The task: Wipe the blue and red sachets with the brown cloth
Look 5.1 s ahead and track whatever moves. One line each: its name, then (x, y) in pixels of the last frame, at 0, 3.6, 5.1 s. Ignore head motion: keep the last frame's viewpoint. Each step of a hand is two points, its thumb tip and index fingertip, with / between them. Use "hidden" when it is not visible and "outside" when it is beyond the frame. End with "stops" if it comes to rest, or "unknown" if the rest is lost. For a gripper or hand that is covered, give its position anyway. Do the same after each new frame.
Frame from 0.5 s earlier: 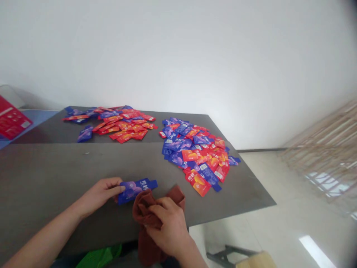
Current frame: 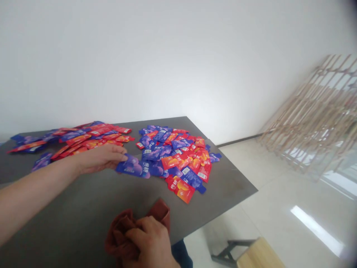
brown cloth: (131, 232) (116, 236) (109, 243)
blue sachet: (42, 162) (92, 238) (120, 214)
left hand: (129, 159)/(126, 162) (104, 229)/(111, 226) (111, 224)/(108, 233)
right hand: (121, 248)/(127, 244) (107, 219)/(107, 211) (113, 223)/(114, 218)

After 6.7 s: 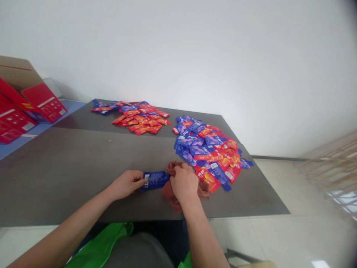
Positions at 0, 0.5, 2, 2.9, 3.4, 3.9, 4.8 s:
brown cloth: (176, 188) (173, 190) (166, 190) (179, 203) (180, 206) (179, 205) (177, 186)
blue sachet: (154, 180) (153, 181) (151, 181) (156, 182) (159, 181) (158, 174) (155, 178)
left hand: (149, 180)/(140, 187) (149, 180)/(141, 187) (149, 179)/(142, 188) (132, 188)/(128, 187) (148, 194)/(146, 187) (149, 177)/(148, 177) (155, 178)/(148, 184)
right hand: (172, 176)/(172, 174) (168, 178)/(168, 176) (166, 181)/(165, 179) (178, 192)/(179, 189) (181, 194)/(181, 190) (181, 194)/(180, 191) (178, 173)/(178, 171)

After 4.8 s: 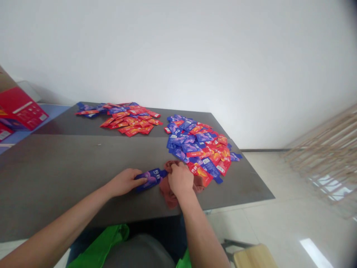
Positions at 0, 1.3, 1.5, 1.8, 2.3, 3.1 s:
brown cloth: (172, 185) (168, 184) (154, 192) (168, 186) (159, 189) (166, 187)
blue sachet: (149, 179) (148, 182) (141, 184) (148, 183) stops
right hand: (172, 173)/(172, 170) (166, 172)/(166, 171) (154, 178)/(154, 177) (166, 173)/(166, 171) (159, 175)/(159, 174) (166, 174)/(165, 172)

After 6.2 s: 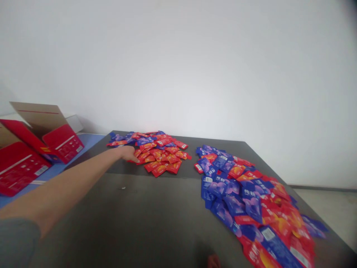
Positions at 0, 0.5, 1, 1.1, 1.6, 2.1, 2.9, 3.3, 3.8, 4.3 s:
brown cloth: hidden hidden hidden outside outside outside outside (202, 258) outside outside
red sachet: (134, 156) (134, 153) (129, 170) (132, 181) outside (174, 254) (167, 254) (172, 262) (172, 265) (171, 262)
left hand: (139, 161)/(129, 160) (131, 158)/(127, 159) (129, 180)/(126, 180) (132, 191)/(131, 191) outside (185, 265)/(180, 253) (174, 267)/(173, 267) (174, 267)/outside (174, 267)/outside (174, 265)/(170, 267)

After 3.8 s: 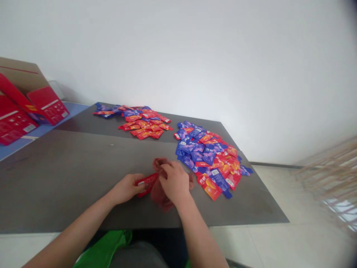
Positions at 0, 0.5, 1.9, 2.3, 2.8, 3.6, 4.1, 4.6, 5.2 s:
brown cloth: (163, 185) (160, 187) (164, 191) (172, 192) (171, 201) (168, 213) (192, 195) (169, 202) (155, 211)
red sachet: (147, 185) (147, 184) (148, 184) (151, 184) (148, 170) (144, 197) (151, 192) (151, 194) (154, 190)
left hand: (148, 184)/(145, 188) (148, 184)/(146, 187) (148, 183)/(146, 187) (147, 183)/(144, 187) (145, 168)/(142, 170) (138, 199)/(147, 192) (143, 210)/(148, 193) (144, 204)/(148, 193) (149, 200)/(153, 185)
right hand: (162, 173)/(160, 169) (160, 176)/(159, 173) (162, 178)/(162, 175) (175, 176)/(173, 176) (176, 186)/(175, 180) (158, 207)/(164, 197) (186, 177)/(188, 174) (166, 187)/(168, 182) (154, 196)/(154, 192)

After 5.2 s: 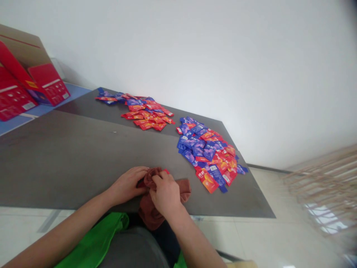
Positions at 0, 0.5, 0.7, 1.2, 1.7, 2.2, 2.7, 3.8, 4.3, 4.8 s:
brown cloth: (156, 198) (158, 196) (172, 184) (169, 188) (165, 191) (161, 195) (162, 190) (174, 180) (177, 188) (177, 199)
red sachet: (155, 179) (150, 182) (153, 183) (153, 183) (152, 182) (152, 181) (151, 181) (157, 177) (159, 176) (176, 167)
left hand: (150, 188)/(155, 175) (150, 187)/(156, 178) (149, 187)/(153, 179) (148, 188)/(155, 177) (149, 187)/(156, 176) (150, 186)/(156, 176) (150, 185)/(155, 175) (151, 184)/(155, 176) (149, 184)/(155, 176) (168, 175)/(170, 170)
right hand: (155, 184)/(156, 181) (155, 184)/(156, 181) (171, 173)/(171, 171) (165, 175)/(166, 173) (163, 177)/(163, 176) (158, 180)/(157, 178) (162, 176)/(162, 174) (172, 168)/(171, 166) (178, 174)/(178, 173) (174, 203)/(171, 195)

